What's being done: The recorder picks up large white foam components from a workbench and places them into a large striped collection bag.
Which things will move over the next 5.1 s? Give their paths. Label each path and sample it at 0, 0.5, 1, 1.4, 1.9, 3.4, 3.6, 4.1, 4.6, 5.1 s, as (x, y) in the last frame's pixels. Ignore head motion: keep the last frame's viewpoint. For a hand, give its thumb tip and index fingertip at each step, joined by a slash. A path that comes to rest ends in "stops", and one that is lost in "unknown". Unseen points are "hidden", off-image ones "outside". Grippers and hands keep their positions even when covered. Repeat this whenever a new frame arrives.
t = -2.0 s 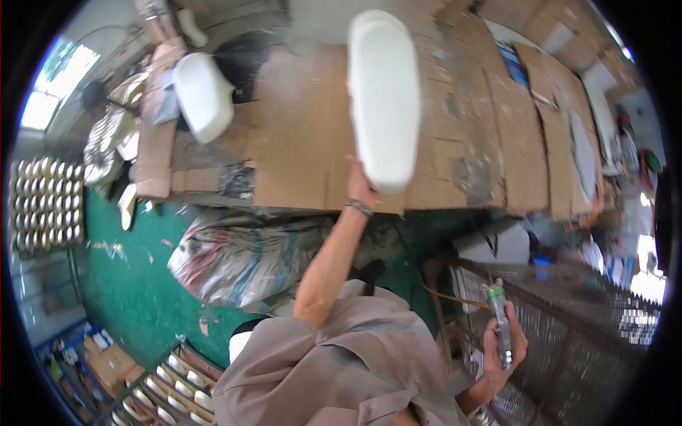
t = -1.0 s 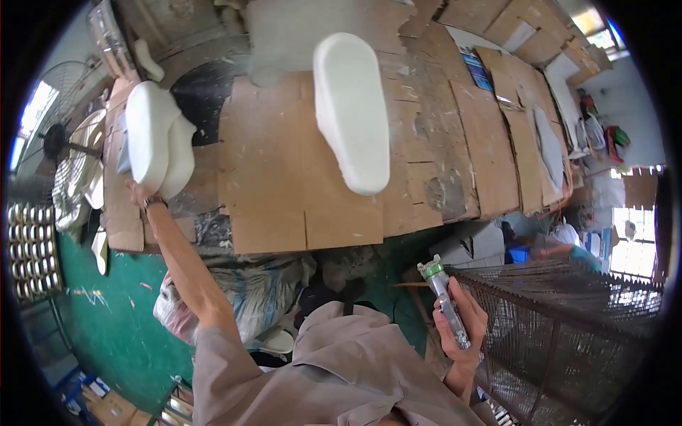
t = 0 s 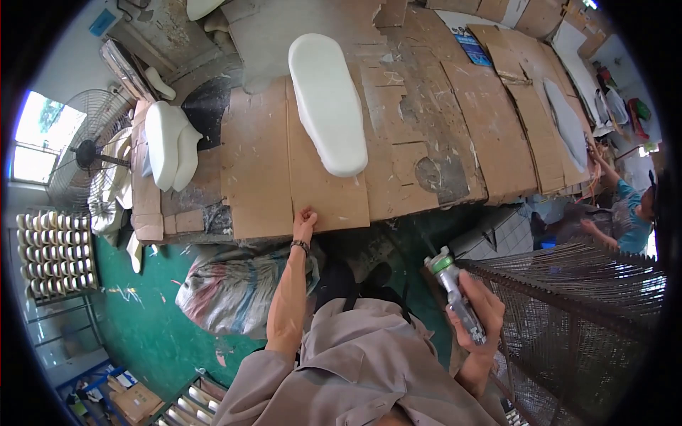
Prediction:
metal spray gun with green collar: (456, 295) (488, 312) (479, 305) (471, 260) (375, 204) (274, 152) (299, 159) (376, 198) (412, 226) (442, 262)
white foam shell: (328, 104) (328, 104) (328, 104) (328, 100) (239, 89) (131, 175) stops
white foam shell: hidden hidden hidden hidden (315, 97) (315, 97) (318, 96) (323, 133) stops
left hand: (315, 212)/(310, 206) (309, 212)/(305, 207) (324, 175)/(331, 174) (331, 158)/(333, 158) (239, 139)/(241, 136) (229, 158)/(226, 158) (319, 122)/(320, 124) (323, 182)/(319, 173) (322, 179)/(321, 175) (317, 192)/(320, 189)
right hand: (453, 308)/(463, 273) (466, 328)/(476, 298) (472, 326)/(480, 293) (472, 278)/(482, 245) (413, 232)/(410, 197) (343, 203)/(325, 160) (359, 209)/(349, 166) (409, 242)/(413, 203) (430, 266)/(437, 225) (446, 287)/(455, 252)

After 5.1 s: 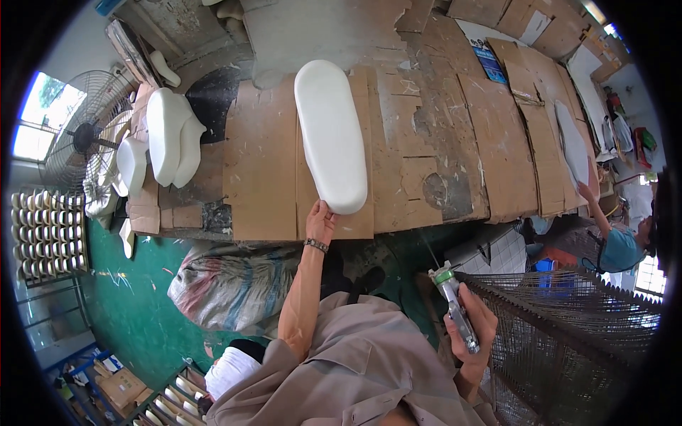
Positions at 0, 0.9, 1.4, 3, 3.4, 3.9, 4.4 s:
metal spray gun with green collar: (455, 307) (457, 346) (460, 302) (400, 126) (380, 139) (327, 217) hidden
large striped woven sack: (232, 288) (232, 288) (232, 288) (232, 288) (232, 288) (232, 288) (246, 319)
left hand: (321, 200)/(325, 197) (321, 200)/(326, 197) (314, 185)/(326, 181) (322, 316)/(310, 313) (313, 333)/(313, 332) (315, 341)/(316, 338) (275, 346)/(271, 343)
right hand: (449, 317)/(462, 286) (453, 356)/(462, 327) (457, 311)/(471, 280) (399, 144)/(418, 129) (381, 148)/(398, 130) (306, 296)/(296, 286) (285, 313)/(284, 306)

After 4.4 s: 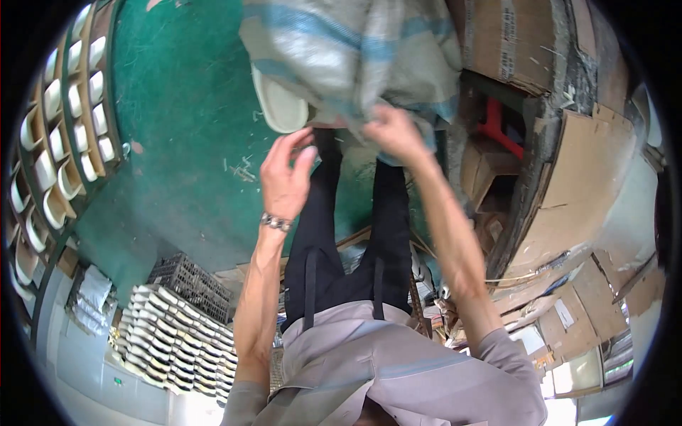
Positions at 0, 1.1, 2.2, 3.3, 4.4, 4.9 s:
large striped woven sack: (352, 59) (404, 101) (351, 99) (335, 14) stops
small stack of white foam shells: hidden hidden hidden (361, 54) (382, 63) (455, 115)
left hand: (311, 149)/(308, 131) (352, 84)/(307, 59) (303, 90)/(300, 90) (343, 93)/(332, 85) (352, 74)/(370, 69) (385, 121)/(407, 108)
right hand: (369, 127)/(370, 112) (497, 141)/(496, 133) (341, 56)/(349, 37) (381, 84)/(381, 68) (405, 114)/(410, 91) (432, 213)/(456, 176)

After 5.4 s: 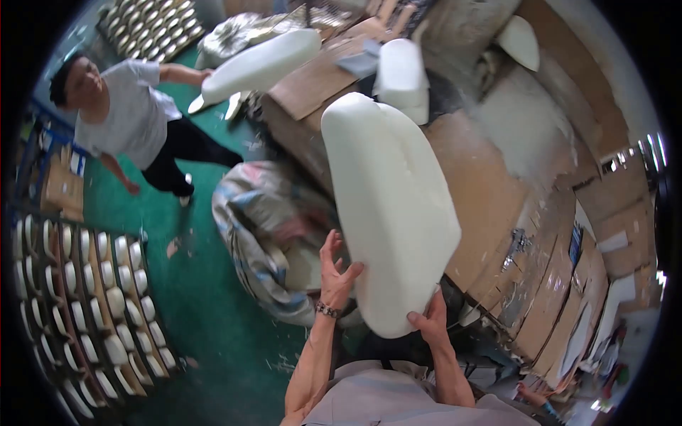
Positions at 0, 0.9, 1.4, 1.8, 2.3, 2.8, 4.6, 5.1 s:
large striped woven sack: (272, 234) (272, 234) (272, 234) (272, 234) (292, 222) (275, 253) (278, 242) (278, 242)
small stack of white foam shells: (390, 208) (497, 198) (485, 198) stops
thick stack of white foam shells: hidden hidden hidden hidden (295, 244) (261, 246) (274, 276) (205, 302)
left hand: (360, 261)/(340, 234) (488, 223)/(463, 194) (356, 264)/(349, 258) (312, 279)/(307, 276) (274, 216)/(269, 213) (239, 222)/(230, 217) (308, 279)/(302, 283) outside
right hand: (409, 314)/(417, 279) (492, 250)/(489, 245) (472, 264)/(477, 255) (323, 252)/(320, 267) (293, 136)/(285, 135) (259, 210)/(258, 206) (247, 360)/(234, 348) (329, 283)/(302, 256)

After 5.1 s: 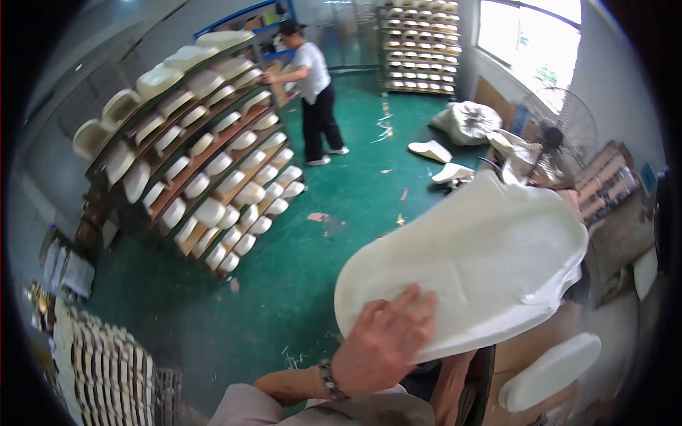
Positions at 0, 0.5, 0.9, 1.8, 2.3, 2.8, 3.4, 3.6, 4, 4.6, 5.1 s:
thick stack of white foam shells: (464, 266) (608, 317) hidden (584, 381) (585, 363) (579, 358) (579, 346) (579, 357) (583, 362) (577, 370) (576, 377)
left hand: (422, 349)/(435, 318) (529, 352)/(537, 334) (548, 420)/(556, 410) (554, 370)/(546, 377) (552, 360)/(543, 370) (550, 355)/(541, 364) (564, 349)/(568, 329) (571, 362)/(570, 345) (572, 370)/(574, 345) (568, 383)/(573, 351) (554, 387)/(570, 351)
right hand: (494, 314)/(487, 295) (599, 373)/(600, 352) (586, 409)/(587, 398) (558, 349)/(557, 340) (568, 355)/(573, 352) (579, 368)/(587, 372) (580, 363)/(580, 364) (578, 377)/(580, 382) (565, 394)/(567, 395) (544, 411)/(549, 406) (554, 399)/(553, 403)

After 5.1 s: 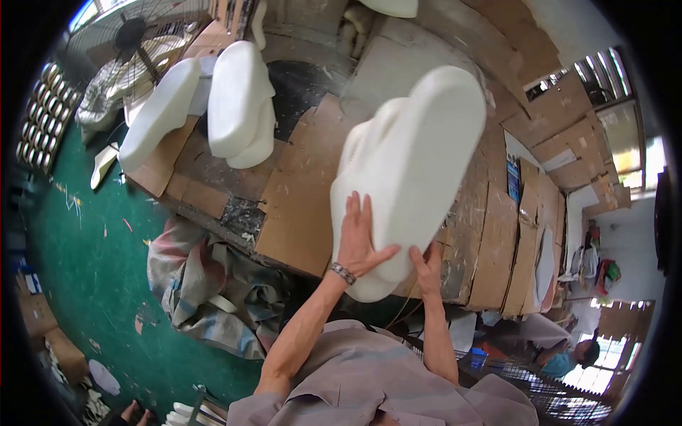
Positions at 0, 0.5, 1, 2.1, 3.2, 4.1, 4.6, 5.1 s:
metal spray gun with green collar: hidden (437, 222) (437, 222) (488, 361) (462, 405) (460, 410) (451, 416) outside
thick stack of white foam shells: (416, 176) (400, 175) (388, 170) (394, 197) (388, 187) (384, 188) stops
left hand: (396, 248)/(364, 196) (382, 236)/(350, 190) (367, 229)/(343, 190) (364, 260)/(341, 212) (364, 239)/(341, 192) (332, 252)/(338, 244) (328, 255)/(337, 248) (327, 255)/(336, 250)
right hand: (416, 248)/(422, 234) (402, 245)/(414, 237) (420, 234)/(429, 228) (462, 356)/(486, 336) (434, 401)/(471, 382) (433, 417)/(458, 394) (431, 419)/(450, 398) outside/(446, 407)

